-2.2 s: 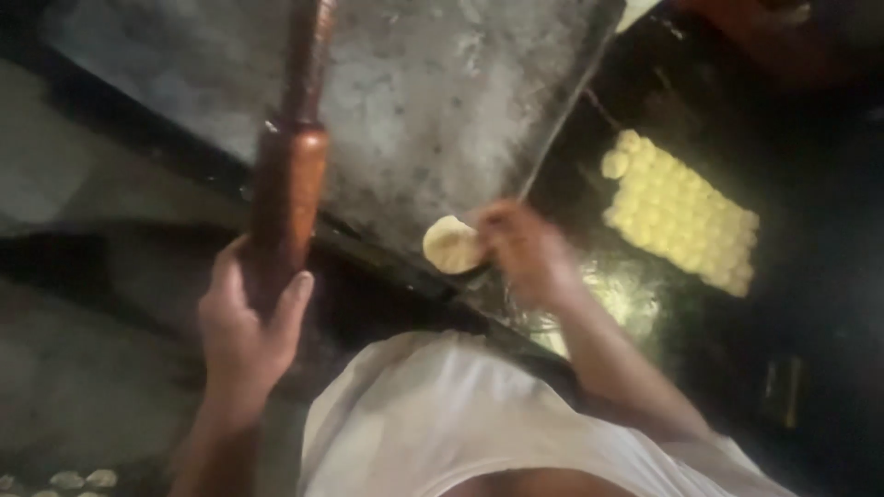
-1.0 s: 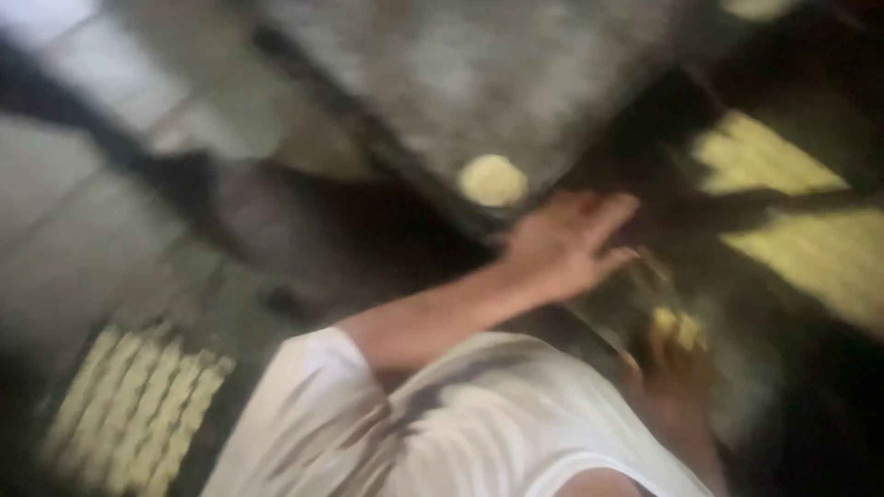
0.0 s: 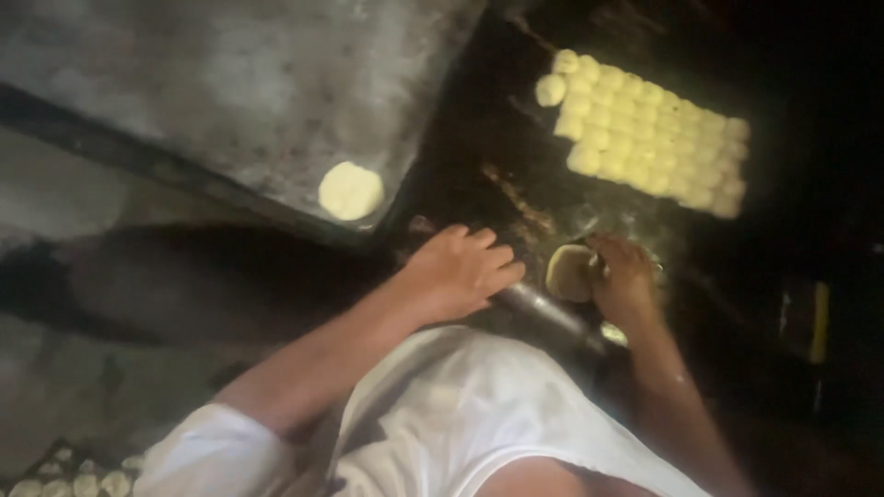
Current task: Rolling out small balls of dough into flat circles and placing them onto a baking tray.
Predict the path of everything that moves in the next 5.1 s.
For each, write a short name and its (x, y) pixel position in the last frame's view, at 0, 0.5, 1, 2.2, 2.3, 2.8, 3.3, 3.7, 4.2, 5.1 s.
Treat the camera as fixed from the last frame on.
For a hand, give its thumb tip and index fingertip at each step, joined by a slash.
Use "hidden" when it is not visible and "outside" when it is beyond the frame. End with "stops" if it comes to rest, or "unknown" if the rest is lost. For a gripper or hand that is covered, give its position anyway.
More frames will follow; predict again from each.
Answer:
wooden rolling pin: (514, 294) (262, 211) (227, 229) (555, 180) (556, 223) (575, 258) (502, 300) (415, 293) (369, 261) (568, 254)
pale dough piece: (570, 272) (446, 235) (391, 150) stops
pale dough piece: (584, 159) (584, 159) (584, 159) (635, 227) (655, 235) (655, 235) (606, 287) (421, 87) (408, 100) (408, 100)
pale dough piece: (610, 167) (610, 167) (610, 167) (610, 167) (610, 167) (610, 167) (610, 167) (610, 167) (629, 163) (657, 269)
left hand: (483, 304)/(512, 266) (253, 260)/(192, 217) (218, 279)/(159, 243) (516, 217)/(516, 163) (521, 238)/(526, 189) (550, 263)/(561, 217) (438, 321)/(467, 261) (367, 319)/(356, 255) (321, 295)/(289, 236) (528, 269)/(539, 219)
right hand: (597, 264)/(593, 244) (472, 218)/(475, 188) (443, 199)/(426, 181) (570, 291)/(582, 251) (608, 283)/(609, 264) (683, 268)/(679, 263) (611, 285)/(610, 279) (467, 140)/(460, 113) (617, 162)/(613, 149) (624, 311)/(634, 294)

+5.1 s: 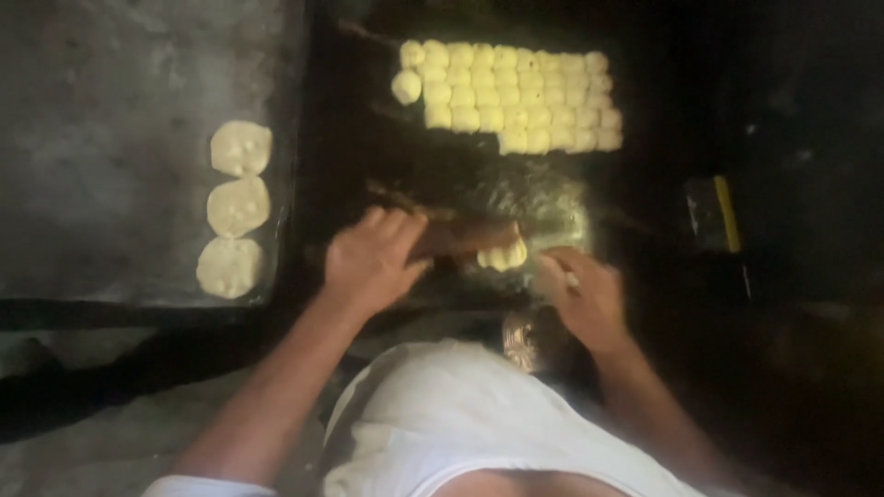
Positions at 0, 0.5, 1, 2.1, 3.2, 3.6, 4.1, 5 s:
wooden rolling pin: (459, 237) (479, 254) (410, 332) (245, 288) (442, 266) (455, 277) (391, 325) (160, 285)
pale dough piece: (503, 254) (503, 254) (494, 271) (211, 87) stops
pale dough piece: (438, 116) (438, 116) (438, 116) (421, 94) (468, 247) (468, 247) (489, 262) (182, 21)
pale dough piece: (406, 87) (406, 87) (406, 87) (406, 87) (406, 87) (406, 87) (406, 87) (429, 101)
left hand: (427, 265)/(419, 214) (449, 262)/(455, 214) (358, 362)/(356, 304) (224, 314)/(157, 287) (401, 277)/(394, 230) (429, 282)/(423, 231) (334, 356)/(332, 289) (141, 329)/(76, 280)
right hand: (536, 269)/(541, 249) (578, 249)/(575, 244) (515, 239)/(511, 222) (405, 103)/(396, 88) (525, 247)/(525, 240) (548, 254)/(545, 242) (504, 251)/(504, 248) (295, 47)/(273, 40)

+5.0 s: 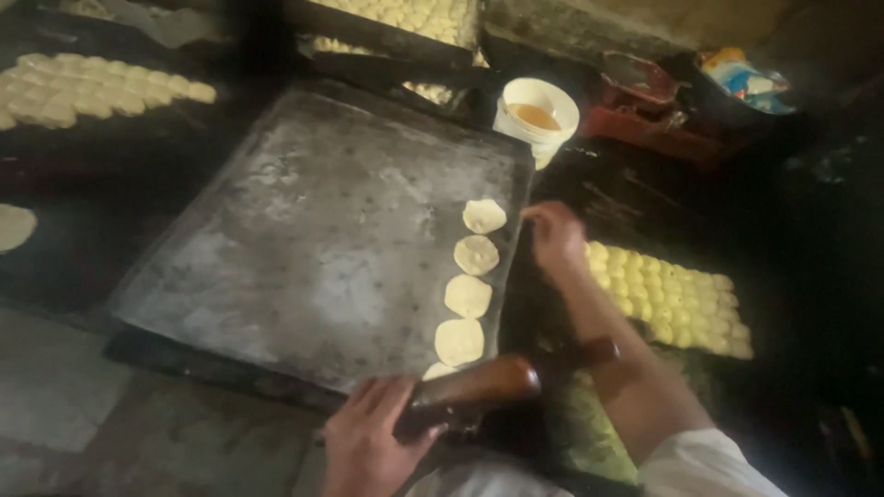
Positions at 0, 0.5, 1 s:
wooden rolling pin: (467, 391) (519, 362) (627, 348)
pale dough piece: (644, 279) (659, 288) (667, 384)
left hand: (438, 423)/(418, 374) (497, 398)/(473, 350) (594, 373)/(586, 330)
right hand: (535, 224)/(520, 217) (651, 305)/(649, 274) (628, 408)/(645, 363)

